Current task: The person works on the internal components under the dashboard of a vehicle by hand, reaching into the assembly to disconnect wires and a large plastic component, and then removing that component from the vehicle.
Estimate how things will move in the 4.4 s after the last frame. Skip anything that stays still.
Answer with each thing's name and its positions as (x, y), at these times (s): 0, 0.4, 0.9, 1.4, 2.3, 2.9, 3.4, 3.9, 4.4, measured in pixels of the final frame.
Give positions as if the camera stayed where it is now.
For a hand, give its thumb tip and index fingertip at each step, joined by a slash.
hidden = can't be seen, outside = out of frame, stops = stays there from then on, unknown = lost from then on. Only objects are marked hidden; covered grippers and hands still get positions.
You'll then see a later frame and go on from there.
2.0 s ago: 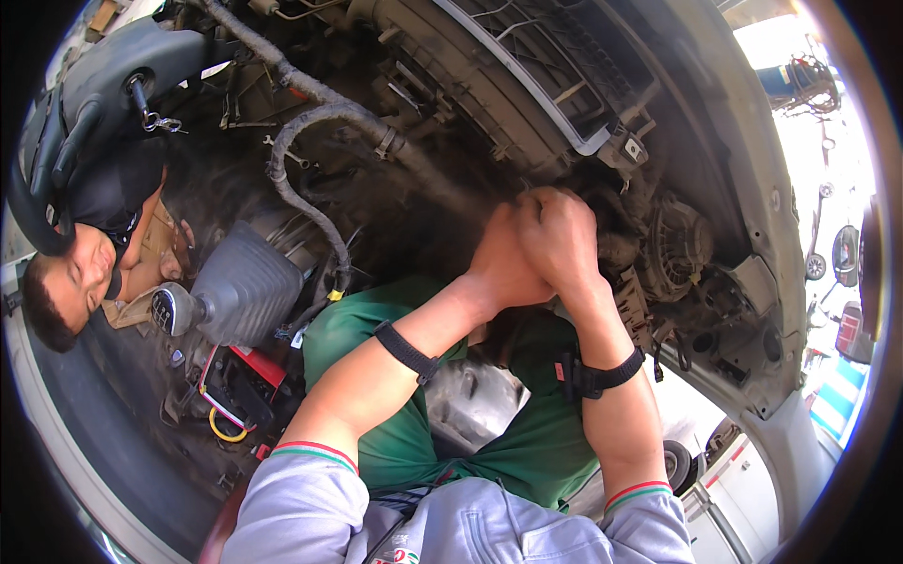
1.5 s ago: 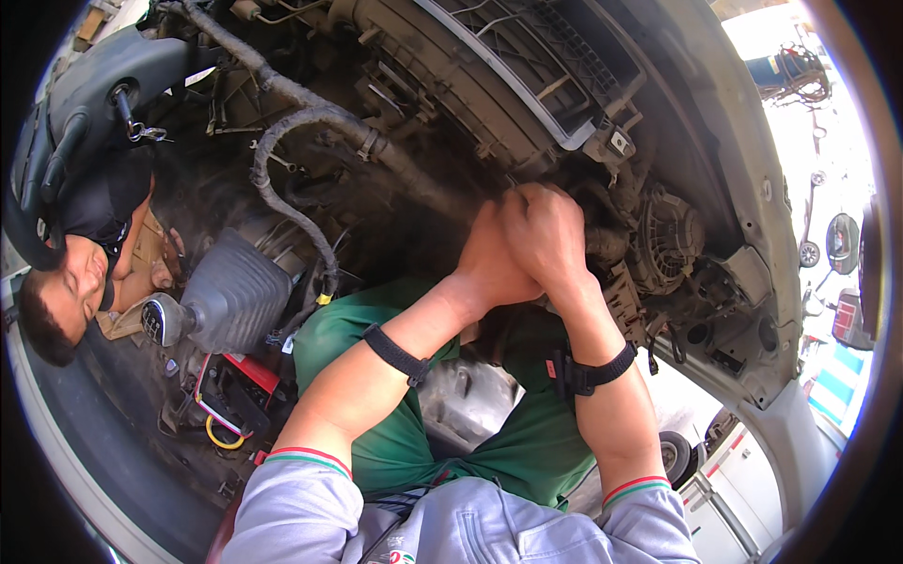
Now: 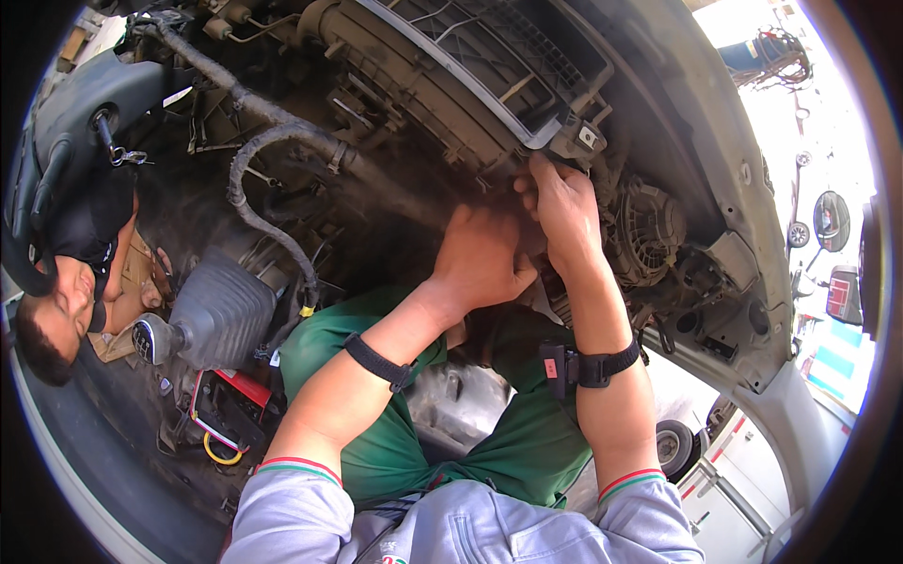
right hand: (536, 156)/(520, 182) (533, 155)/(519, 170) (534, 160)/(519, 173) (534, 154)/(521, 170) (524, 157)/(509, 165) (515, 156)/(503, 171) (523, 150)/(496, 185) (519, 151)/(506, 186) (515, 153)/(513, 200)

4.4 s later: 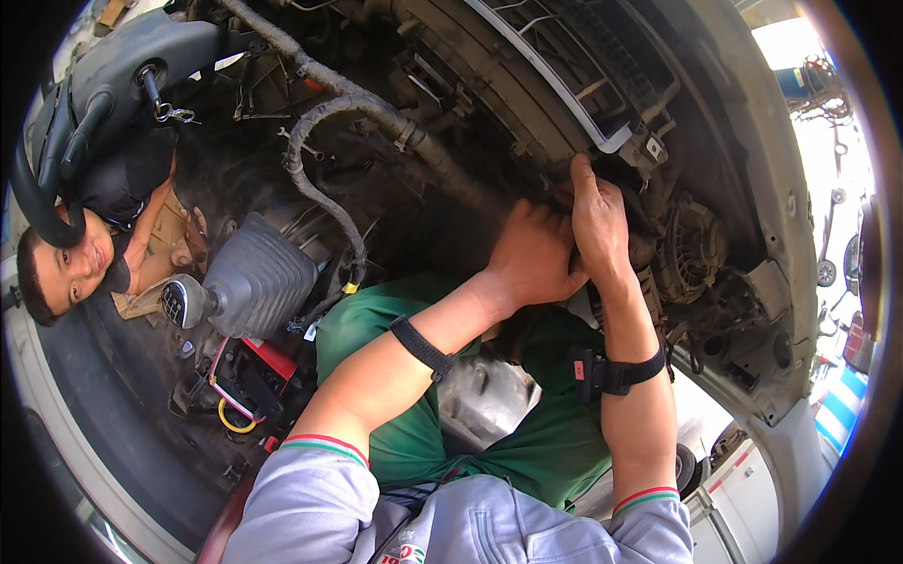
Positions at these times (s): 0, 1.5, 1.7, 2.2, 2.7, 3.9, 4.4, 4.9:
left hand: (581, 262)/(563, 240) (574, 260)/(574, 238) (576, 260)/(576, 239) (560, 259)/(556, 232) stops
right hand: (579, 155)/(570, 201) (541, 189)/(555, 190) (545, 189)/(560, 192) (580, 160)/(565, 169) (573, 155)/(568, 166) (574, 155)/(569, 167) (572, 149)/(565, 166) (574, 157)/(569, 164)

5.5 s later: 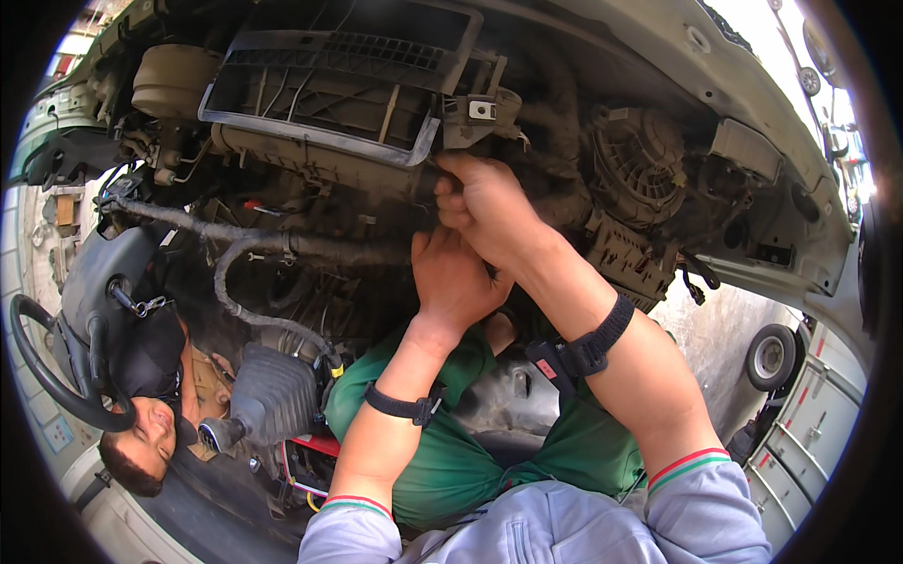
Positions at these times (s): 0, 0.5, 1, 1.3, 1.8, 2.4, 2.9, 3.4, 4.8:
left hand: (506, 256)/(485, 234) (508, 257)/(485, 233) (512, 250)/(490, 211) (507, 250)/(496, 228) (508, 254)/(496, 225) (509, 254)/(492, 226) (494, 258)/(476, 244) (498, 261)/(482, 238) (500, 259)/(475, 234)
right hand: (441, 157)/(443, 171) (440, 155)/(444, 168) (426, 222)/(447, 202) (440, 219)/(464, 199) (432, 219)/(458, 192) (433, 220)/(465, 175) (436, 177)/(425, 179) (433, 156)/(418, 163) (442, 161)/(432, 155)

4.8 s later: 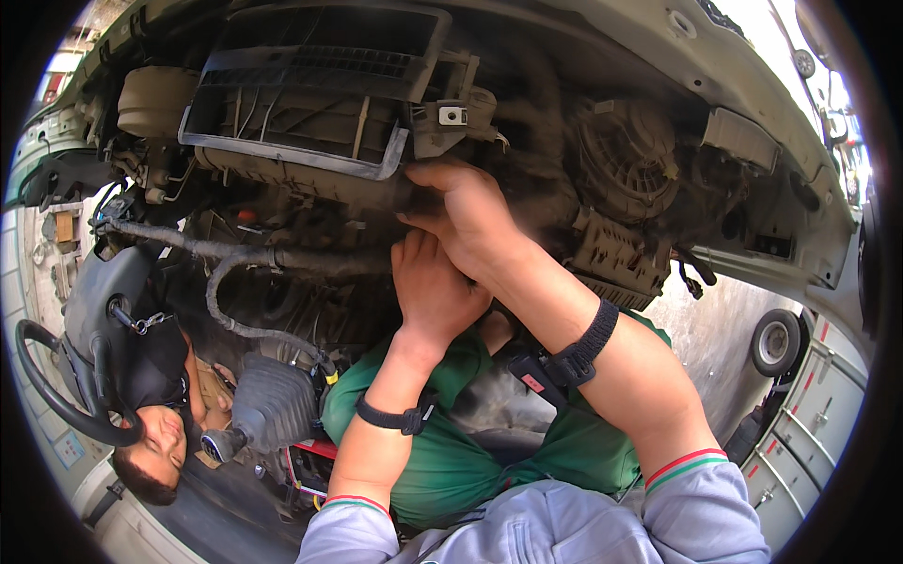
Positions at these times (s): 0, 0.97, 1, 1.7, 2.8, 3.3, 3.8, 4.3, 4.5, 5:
left hand: (487, 263)/(461, 239) (483, 262)/(464, 234) (484, 262)/(465, 234) (486, 260)/(463, 239) (498, 265)/(469, 232) (490, 256)/(465, 253) (485, 258)/(461, 252) (476, 259)/(449, 250) (468, 264)/(450, 242) (465, 266)/(447, 242)
right hand: (421, 168)/(412, 161) (419, 170)/(412, 167) (419, 170)/(413, 167) (416, 166)/(411, 168) (429, 165)/(419, 173) (444, 159)/(443, 157) (439, 147)/(438, 156) (449, 164)/(443, 166) (540, 130)/(542, 128) (503, 175)/(511, 182)

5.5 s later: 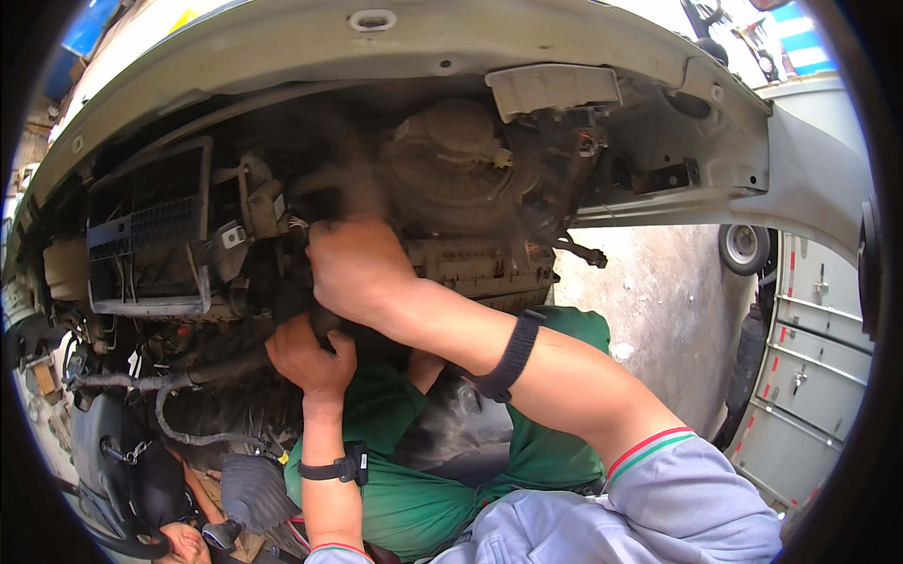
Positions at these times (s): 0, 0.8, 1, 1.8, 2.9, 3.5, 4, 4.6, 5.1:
dusty plastic fuse box: (477, 274) (477, 274) (477, 274) (477, 274) (473, 259) (484, 263) (502, 254) (504, 230) (492, 255)
left hand: (336, 330)/(312, 316) (331, 321)/(313, 319) (331, 322)/(314, 323) (411, 335)/(390, 303) (424, 317)/(395, 264) (424, 320)/(400, 266) (427, 293)/(399, 247) (428, 266)/(383, 236) (400, 265)/(412, 232)
right hand: (319, 258)/(329, 254) (322, 278)/(319, 256) (323, 278)/(320, 254) (555, 252)/(548, 263) (534, 299)/(544, 262) (538, 307)/(562, 269) (575, 292)/(605, 249) (588, 251)/(601, 212) (586, 267)/(594, 242)

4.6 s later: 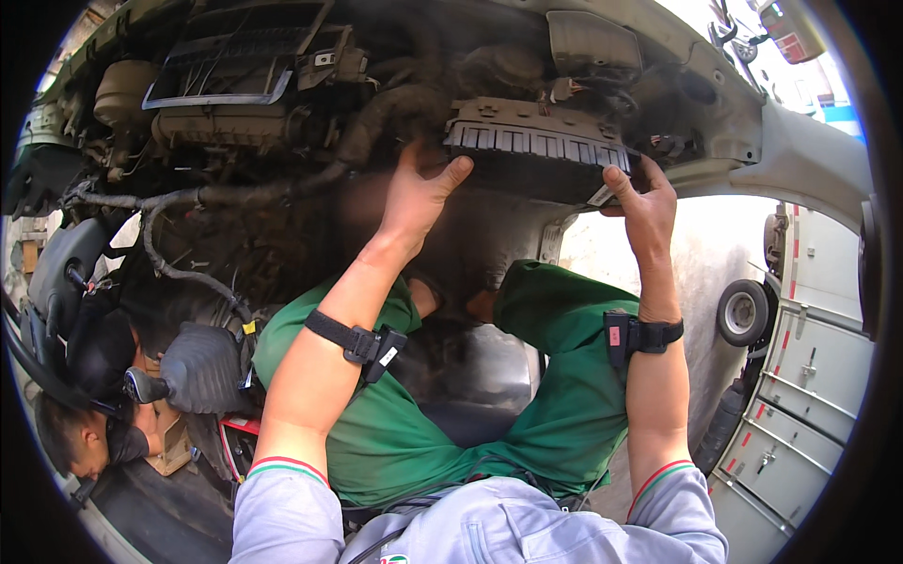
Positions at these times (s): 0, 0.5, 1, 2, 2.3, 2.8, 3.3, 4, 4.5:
dusty plastic fuse box: (536, 148) (523, 151) (522, 155) (509, 168) (494, 167) (491, 171) (491, 171) (479, 179) (481, 176)
left hand: (464, 162)/(428, 140) (450, 127)/(459, 131) (442, 124)/(466, 134) (465, 193)/(457, 164) (455, 201)/(444, 173) (449, 209)/(446, 171) (447, 197)/(448, 172) stops
right hand: (605, 167)/(619, 158) (604, 158)/(610, 171) (636, 156)/(614, 176) (524, 209)/(568, 175) (487, 198)/(507, 116) (485, 200)/(488, 121) (482, 196)/(490, 125) (469, 200)/(478, 118) (468, 200)/(477, 120)

